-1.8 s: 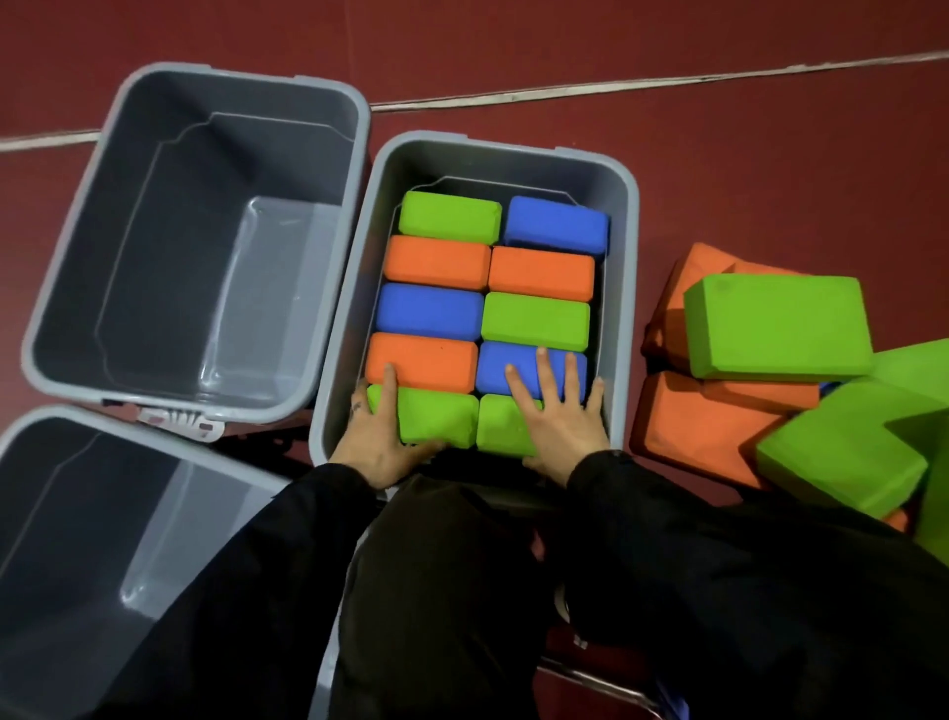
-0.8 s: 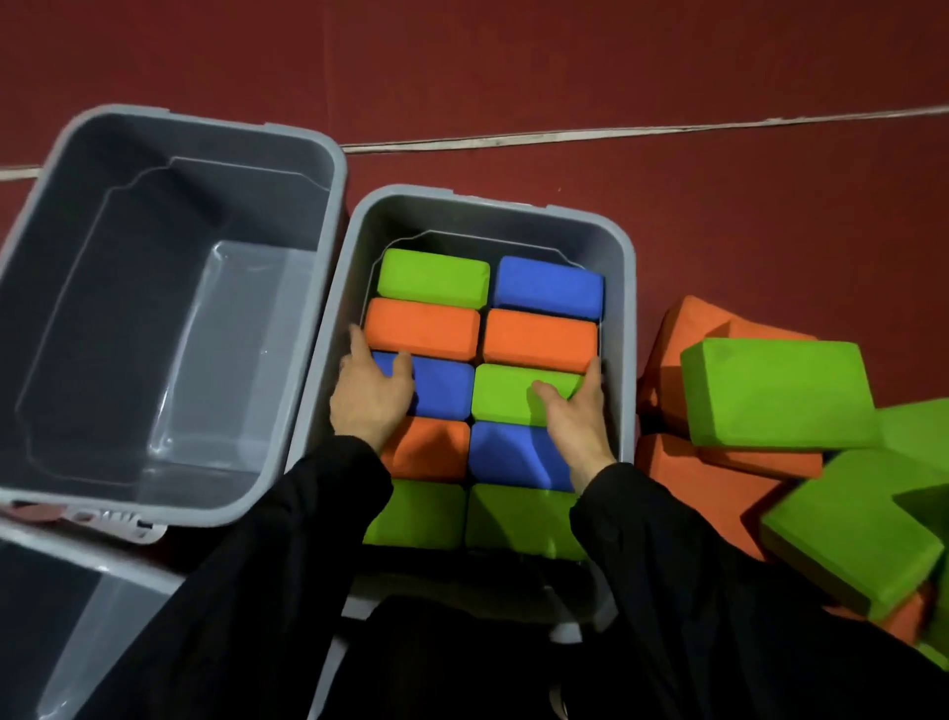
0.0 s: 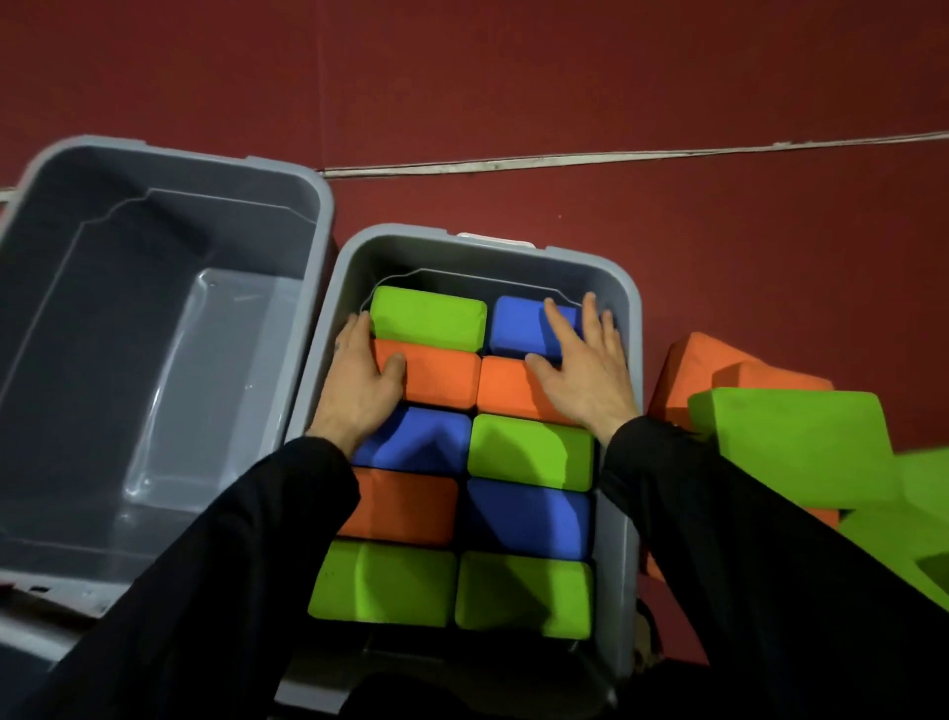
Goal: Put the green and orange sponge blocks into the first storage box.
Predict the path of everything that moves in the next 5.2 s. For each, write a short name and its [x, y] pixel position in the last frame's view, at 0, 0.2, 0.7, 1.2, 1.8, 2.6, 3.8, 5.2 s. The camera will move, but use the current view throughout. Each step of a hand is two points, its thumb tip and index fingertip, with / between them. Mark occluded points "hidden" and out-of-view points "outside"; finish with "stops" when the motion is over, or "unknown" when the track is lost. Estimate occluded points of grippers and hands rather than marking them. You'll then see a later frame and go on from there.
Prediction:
left hand: [396, 360]/[376, 315] [406, 342]/[382, 294] [444, 387]/[387, 337] [460, 459]/[436, 391] [456, 539]/[439, 470] [453, 538]/[444, 463] [452, 434]/[425, 371] [453, 389]/[428, 335]
right hand: [534, 356]/[550, 303] [533, 358]/[542, 318] [501, 373]/[538, 319] [496, 443]/[519, 387] [498, 501]/[515, 446] [480, 531]/[506, 472] [496, 436]/[523, 382] [507, 391]/[534, 338]

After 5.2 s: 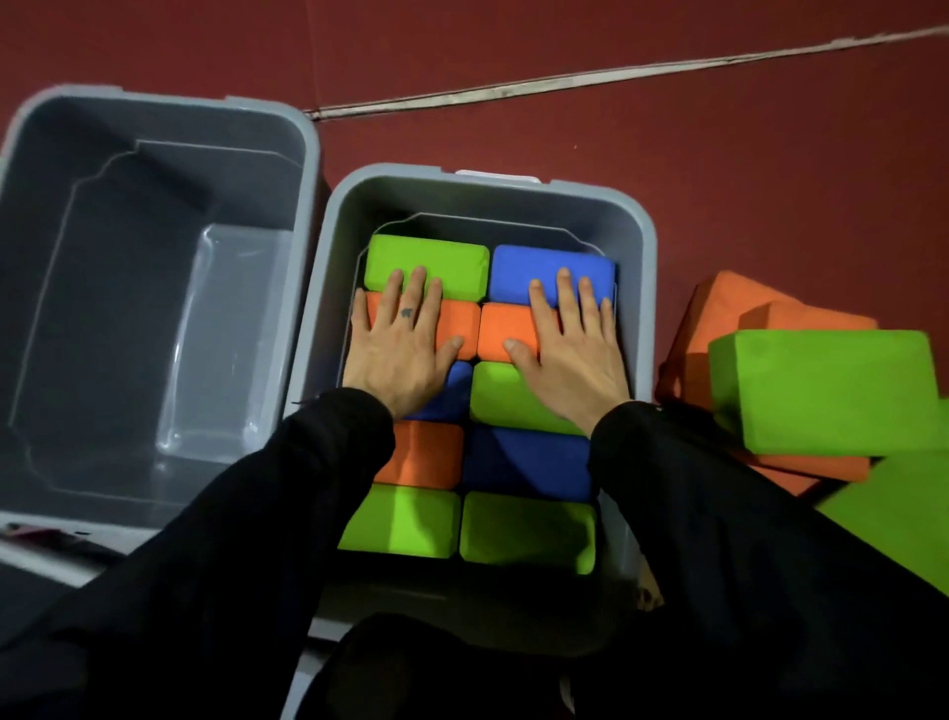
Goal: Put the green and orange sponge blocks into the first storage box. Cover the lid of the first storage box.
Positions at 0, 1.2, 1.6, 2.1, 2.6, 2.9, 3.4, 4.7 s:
left hand: [457, 341]/[430, 284] [521, 407]/[510, 367] outside outside outside outside outside outside/[769, 624]
right hand: [513, 341]/[543, 284] [590, 398]/[585, 380] outside outside outside outside outside unknown

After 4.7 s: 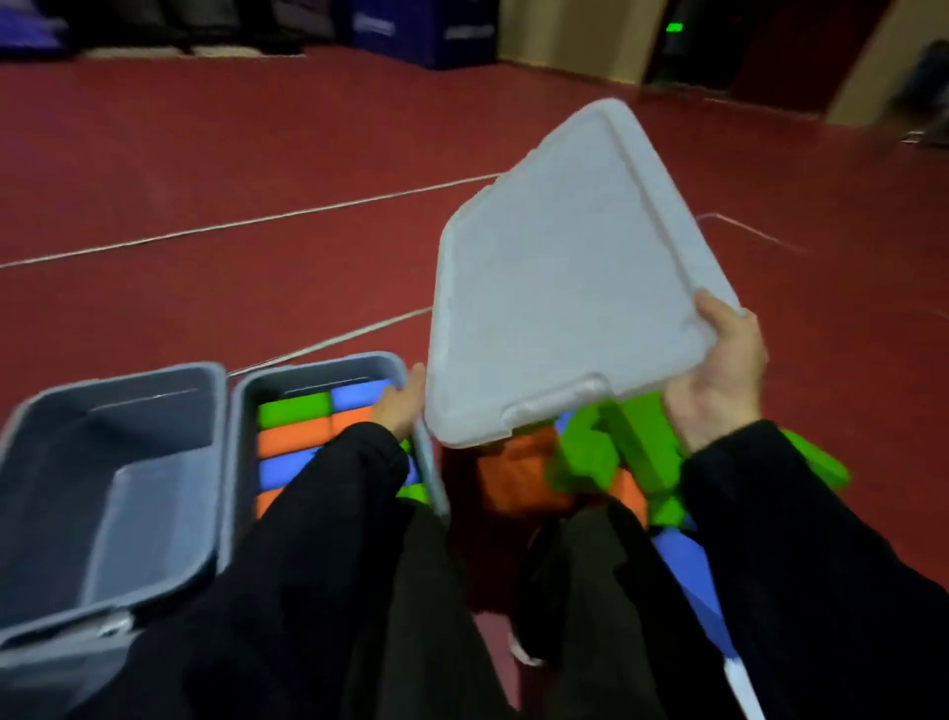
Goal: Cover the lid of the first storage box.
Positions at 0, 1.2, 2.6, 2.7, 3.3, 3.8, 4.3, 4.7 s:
white plastic box lid: [571, 275] [333, 448] [333, 439] [333, 439] [338, 443] [330, 445] stops
left hand: [425, 359]/[412, 397] [255, 580]/[248, 584] [335, 453]/[301, 422] [334, 454]/[300, 423] [336, 464]/[307, 433] [339, 570]/[340, 537] [357, 575]/[342, 538] [360, 589]/[341, 542]
right hand: [678, 299]/[676, 294] [445, 491]/[446, 485] [281, 374]/[314, 367] [283, 373]/[308, 363] [328, 414]/[318, 393] [377, 545]/[368, 529] [377, 566]/[373, 540] [378, 583]/[377, 551]

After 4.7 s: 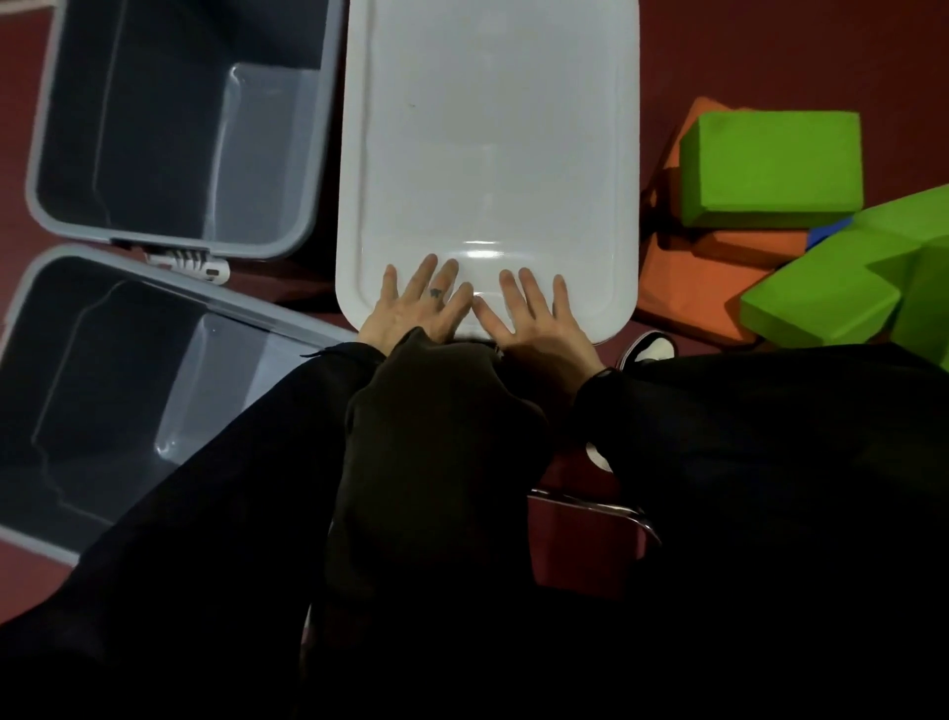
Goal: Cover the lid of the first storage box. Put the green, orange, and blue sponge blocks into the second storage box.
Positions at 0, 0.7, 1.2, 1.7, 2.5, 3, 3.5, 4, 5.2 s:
white plastic box lid: [488, 156] [490, 144] [490, 172] [500, 40] outside stops
gray plastic storage box: [488, 186] [488, 186] [491, 212] [499, 89] outside stops
gray plastic storage box: [185, 104] [185, 104] [185, 104] [185, 104] [225, 115] [367, 182] [514, 199] [523, 183] [523, 183]
green sponge block: [925, 304] [925, 304] [925, 304] [925, 304] [925, 304] [925, 304] [925, 304] [925, 304] outside
left hand: [468, 352]/[462, 287] [464, 334]/[462, 284] [361, 317]/[353, 317] [379, 184]/[366, 151] [376, 229]/[366, 237] [431, 303]/[424, 292] [413, 306]/[394, 267] [725, 166]/[715, 159] [803, 324]/[799, 306]
right hand: [490, 353]/[500, 312] [510, 327]/[512, 305] [558, 302]/[541, 325] [552, 152]/[552, 175] [463, 157]/[472, 159] [506, 240]/[506, 227] [641, 211]/[662, 192] [795, 210]/[786, 226] [904, 291]/outside

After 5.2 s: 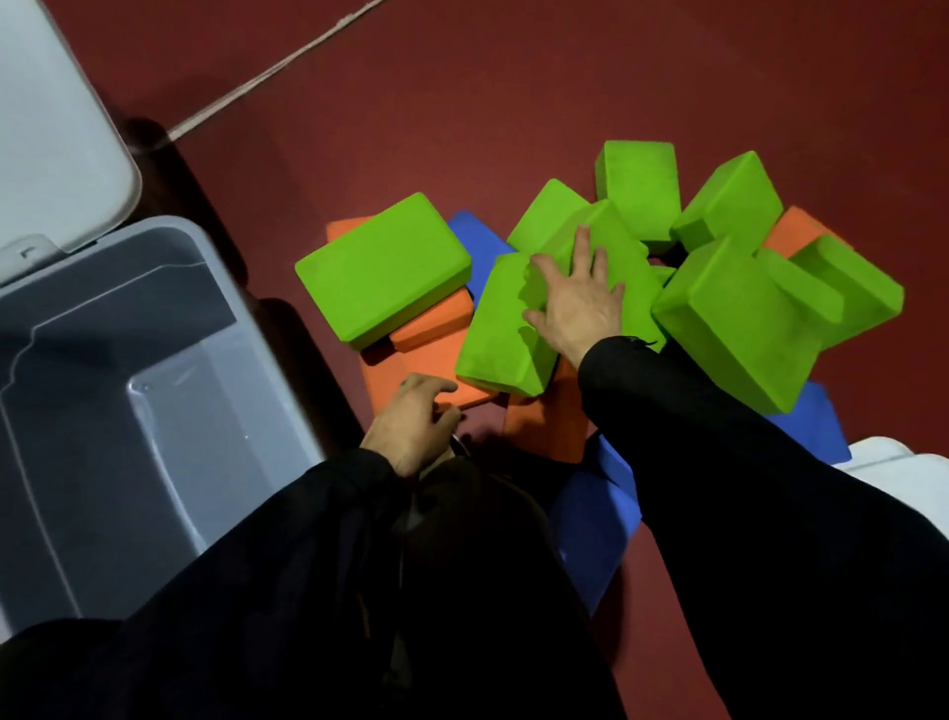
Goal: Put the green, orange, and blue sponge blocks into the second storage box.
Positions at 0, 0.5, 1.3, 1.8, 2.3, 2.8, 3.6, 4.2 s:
green sponge block: [601, 270] [615, 293] [337, 329] [119, 358] outside [129, 609] [145, 594] [152, 586]
green sponge block: [507, 327] [507, 327] [520, 321] [496, 251] [53, 420] [223, 505] [260, 524] [271, 513]
left hand: [454, 411]/[454, 387] [476, 362]/[427, 338] [284, 371]/[254, 354] [83, 427]/outside [9, 658]/outside [135, 601]/[154, 553] [161, 588]/[162, 547] [215, 571]/[193, 533]
right hand: [527, 319]/[539, 262] [629, 302]/[675, 254] [489, 363]/[545, 376] [489, 324]/[566, 246] [21, 486]/[16, 344] [209, 572]/[142, 515] [227, 553]/[195, 521] [200, 587]/[211, 510]

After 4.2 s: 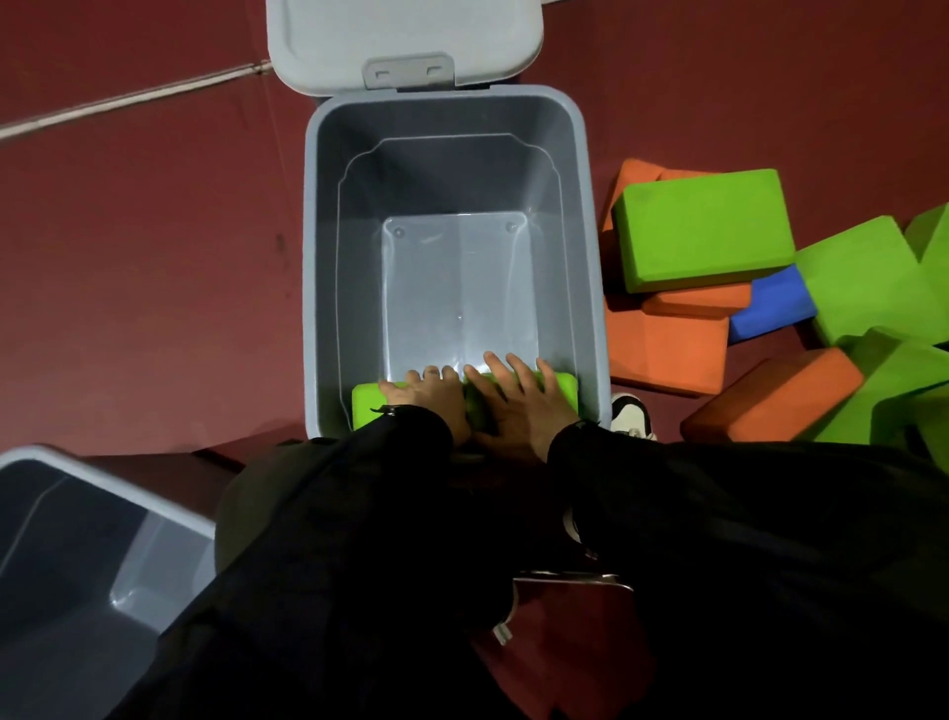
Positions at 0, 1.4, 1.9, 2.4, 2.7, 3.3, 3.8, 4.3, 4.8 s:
green sponge block: [704, 229] [704, 229] [707, 224] [737, 228] [741, 180] [382, 223] [406, 329] [399, 342] [418, 344]
orange sponge block: [774, 398] [774, 398] [794, 397] [801, 406] [929, 347] [616, 139] [483, 250] [487, 288] [540, 316]
left hand: [462, 420]/[444, 379] [756, 417]/[745, 391] [677, 260]/[612, 274] [727, 269]/[673, 278] [739, 226]/[659, 203] [366, 305]/[309, 212] [366, 376]/[363, 311] [352, 328]/[356, 313] [399, 361]/[400, 306]
right hand: [468, 427]/[472, 368] [803, 459]/[785, 444] [749, 413]/[798, 405] [793, 430]/[858, 440] [927, 405]/outside [685, 247]/[772, 47] [520, 295]/[509, 149] [518, 319]/[481, 214] [484, 357]/[447, 265]

